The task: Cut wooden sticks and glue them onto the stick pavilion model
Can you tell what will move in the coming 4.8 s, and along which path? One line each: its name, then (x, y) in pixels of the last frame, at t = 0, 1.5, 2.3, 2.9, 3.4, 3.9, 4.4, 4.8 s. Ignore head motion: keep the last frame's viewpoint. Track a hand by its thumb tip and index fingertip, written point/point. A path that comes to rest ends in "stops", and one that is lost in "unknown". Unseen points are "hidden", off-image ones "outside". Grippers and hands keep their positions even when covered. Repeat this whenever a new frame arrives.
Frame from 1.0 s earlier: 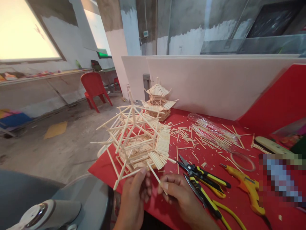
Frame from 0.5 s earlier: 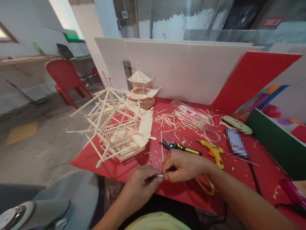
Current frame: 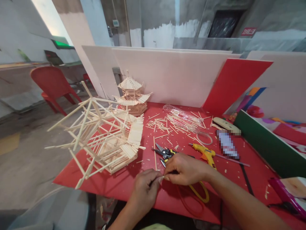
short wooden stick: (162, 178) (164, 151) (170, 154) (168, 155) (163, 155) (155, 157) (152, 167) (152, 169)
black and yellow snips: (168, 153) (176, 164) (182, 168) (181, 169) (186, 168) (167, 141) stops
red and yellow handled scissors: (189, 190) (189, 190) (189, 190) (189, 190) (189, 190) (189, 190) (181, 178) (177, 184)
left hand: (161, 175)/(163, 185) (164, 152)/(163, 162) (169, 154)/(166, 169) (167, 155)/(163, 164) (163, 155)/(164, 160) (156, 157)/(157, 162) (152, 166)/(151, 168) (149, 168)/(151, 173)

